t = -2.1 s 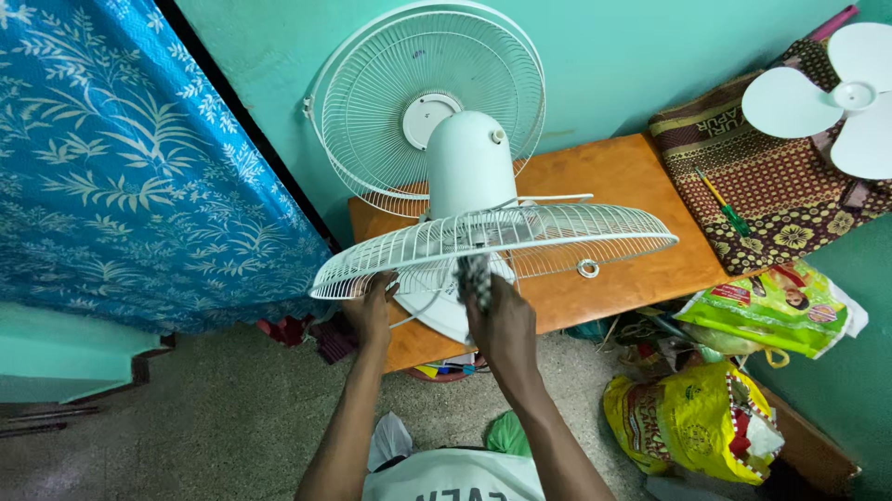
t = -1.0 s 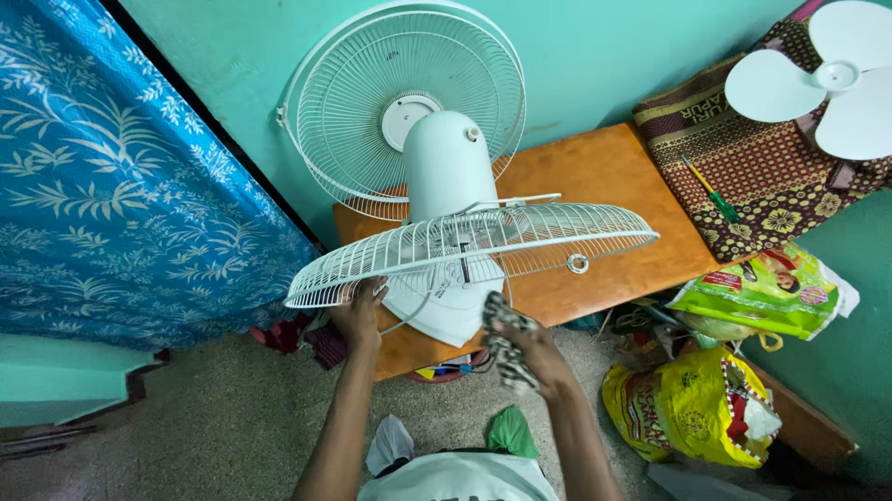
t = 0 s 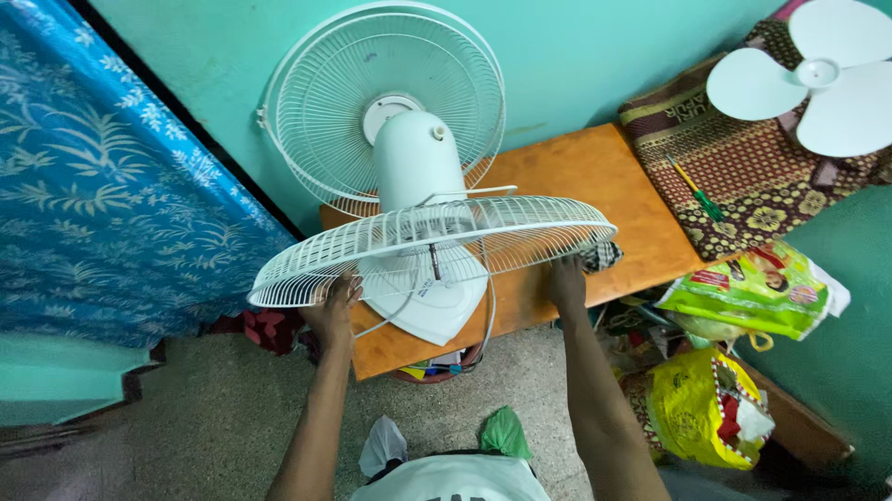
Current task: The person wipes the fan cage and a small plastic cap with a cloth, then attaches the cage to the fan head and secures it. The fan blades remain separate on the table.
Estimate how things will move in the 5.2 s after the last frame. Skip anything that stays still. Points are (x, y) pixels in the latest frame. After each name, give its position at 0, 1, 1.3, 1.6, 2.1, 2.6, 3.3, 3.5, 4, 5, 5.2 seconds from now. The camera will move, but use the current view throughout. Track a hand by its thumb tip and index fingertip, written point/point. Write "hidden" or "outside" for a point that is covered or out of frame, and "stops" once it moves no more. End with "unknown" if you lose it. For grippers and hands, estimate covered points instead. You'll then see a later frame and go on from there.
white wire rear fan cage with handle: (431, 245) (444, 236) (448, 236) (448, 236) (449, 241) (456, 237) (461, 235) (462, 234) (457, 239) stops
small white plastic locking cap: (554, 271) (552, 287) (490, 311) (431, 289) (400, 258) (409, 249) (382, 254) (401, 256) (385, 266) (376, 268) (375, 269)
right hand: (550, 266)/(552, 256) (556, 289)/(567, 274) (502, 314)/(509, 297) (437, 297)/(459, 270) (416, 264)/(440, 245) (439, 246)/(445, 248) (411, 252)/(440, 242) (427, 247)/(449, 244) (404, 257)/(434, 245) (405, 265)/(416, 254) (403, 261)/(426, 252)

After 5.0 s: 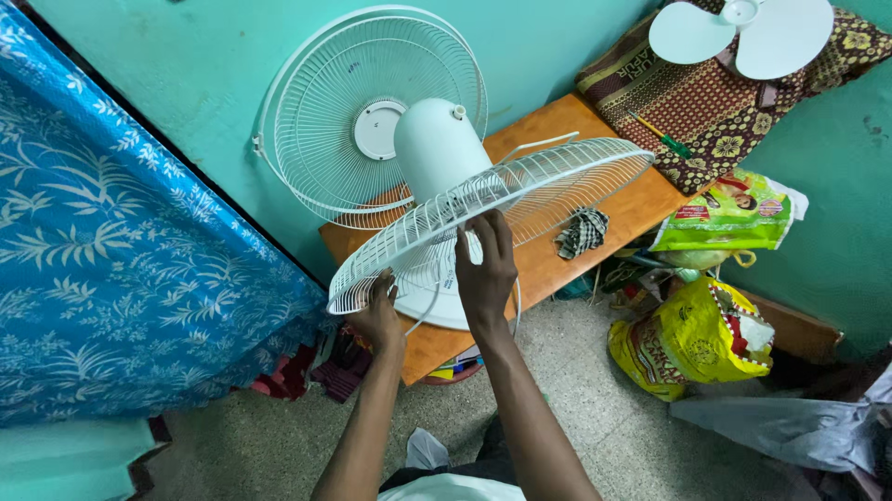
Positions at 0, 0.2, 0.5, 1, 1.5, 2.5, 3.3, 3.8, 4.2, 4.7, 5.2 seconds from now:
right hand: (462, 235)/(472, 220) (459, 232)/(481, 216) (460, 237)/(476, 219) (480, 218)/(480, 221) (466, 238)/(489, 224) (462, 234)/(494, 213) (469, 219)/(488, 214) (467, 236)/(489, 219) (471, 239)/(485, 218) (470, 240)/(478, 225) (464, 234)/(480, 218)

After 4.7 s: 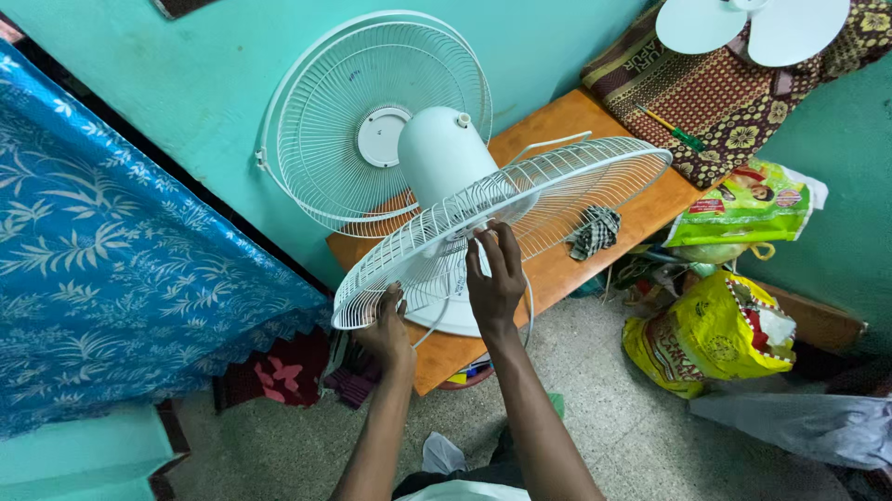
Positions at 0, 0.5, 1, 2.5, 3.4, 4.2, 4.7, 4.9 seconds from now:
white wire rear fan cage with handle: (492, 220) (491, 220) (495, 228) (488, 233) (481, 232) (480, 235) (478, 224) (473, 229)
right hand: (473, 245)/(480, 231) (467, 241)/(482, 224) (504, 230)/(498, 226) (467, 252)/(498, 226) (474, 231)/(461, 247) (490, 227)/(461, 244) (495, 216)/(466, 240) (495, 218)/(467, 240)

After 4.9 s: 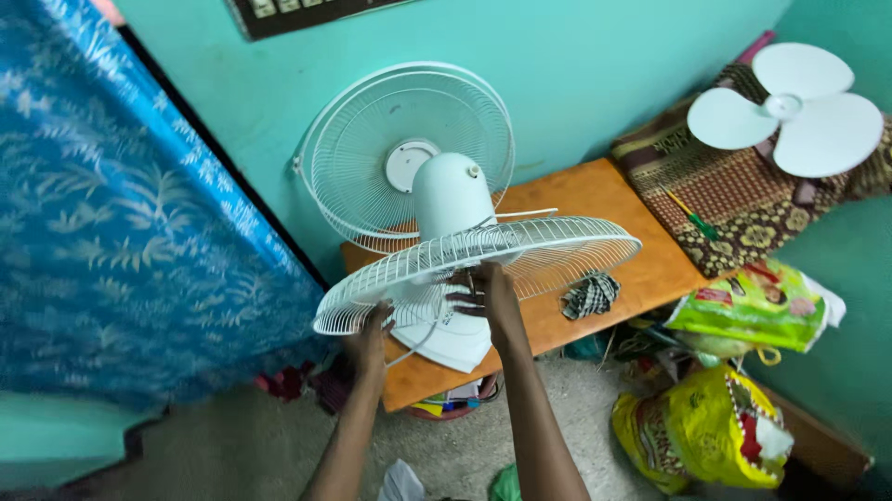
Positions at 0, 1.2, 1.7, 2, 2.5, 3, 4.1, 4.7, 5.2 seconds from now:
left hand: (385, 307)/(379, 301) (391, 312)/(382, 306) (390, 312)/(384, 305) (391, 308)/(384, 302) (392, 305)/(385, 299) (392, 307)/(385, 301) (393, 307)/(389, 303) (394, 305)/(388, 301) (394, 334)/(385, 317)

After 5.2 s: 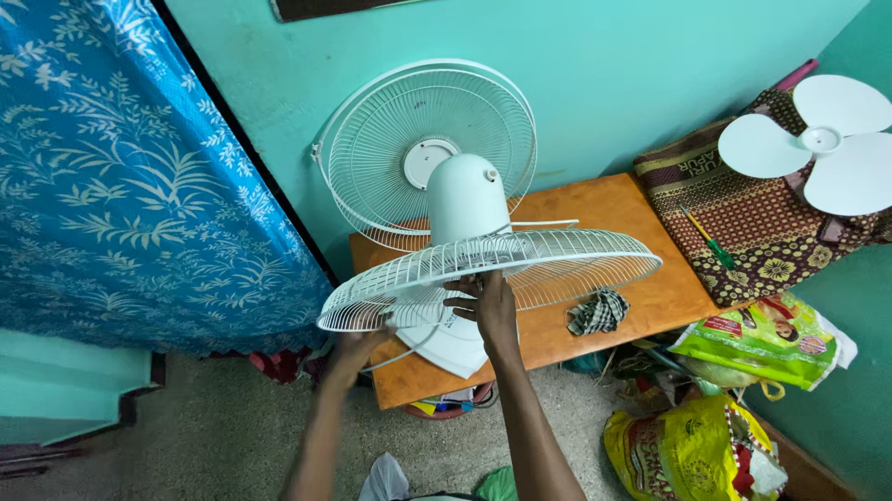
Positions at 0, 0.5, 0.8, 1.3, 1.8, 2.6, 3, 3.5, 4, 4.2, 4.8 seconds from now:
left hand: (392, 329)/(385, 309) (432, 183)/(435, 162) (500, 194)/(489, 158) (498, 189)/(487, 159) (494, 191)/(487, 160) (428, 301)/(444, 235) (402, 301)/(418, 253) (394, 304)/(405, 260) (391, 308)/(400, 265) (391, 314)/(400, 268) (401, 301)/(413, 257)
right hand: (498, 262)/(464, 280) (496, 264)/(460, 278) (497, 264)/(465, 276) (505, 262)/(468, 279) (506, 259)/(461, 275) (483, 261)/(454, 269) (488, 263)/(454, 275) (487, 265)/(449, 277) (494, 263)/(455, 278) (491, 262)/(456, 275) (471, 268)/(465, 279)

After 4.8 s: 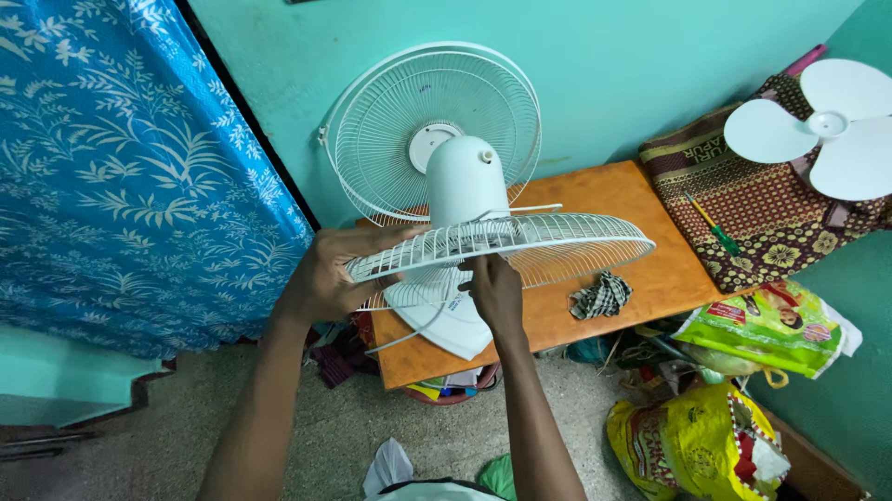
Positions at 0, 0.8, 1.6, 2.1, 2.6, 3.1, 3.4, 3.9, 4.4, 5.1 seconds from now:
left hand: (406, 277)/(417, 233) (409, 282)/(423, 234) (409, 289)/(422, 234) (407, 286)/(418, 234) (414, 288)/(425, 237) (415, 291)/(429, 239) (411, 291)/(424, 237) (415, 283)/(427, 232) (417, 293)/(428, 239) (420, 315)/(399, 270)
right hand: (474, 249)/(468, 261) (484, 249)/(464, 258) (492, 246)/(459, 259) (502, 247)/(458, 260) (471, 257)/(479, 270) (471, 262)/(473, 256) (473, 251)/(468, 268) (476, 251)/(470, 262) (477, 251)/(468, 264) (508, 288)/(485, 300)

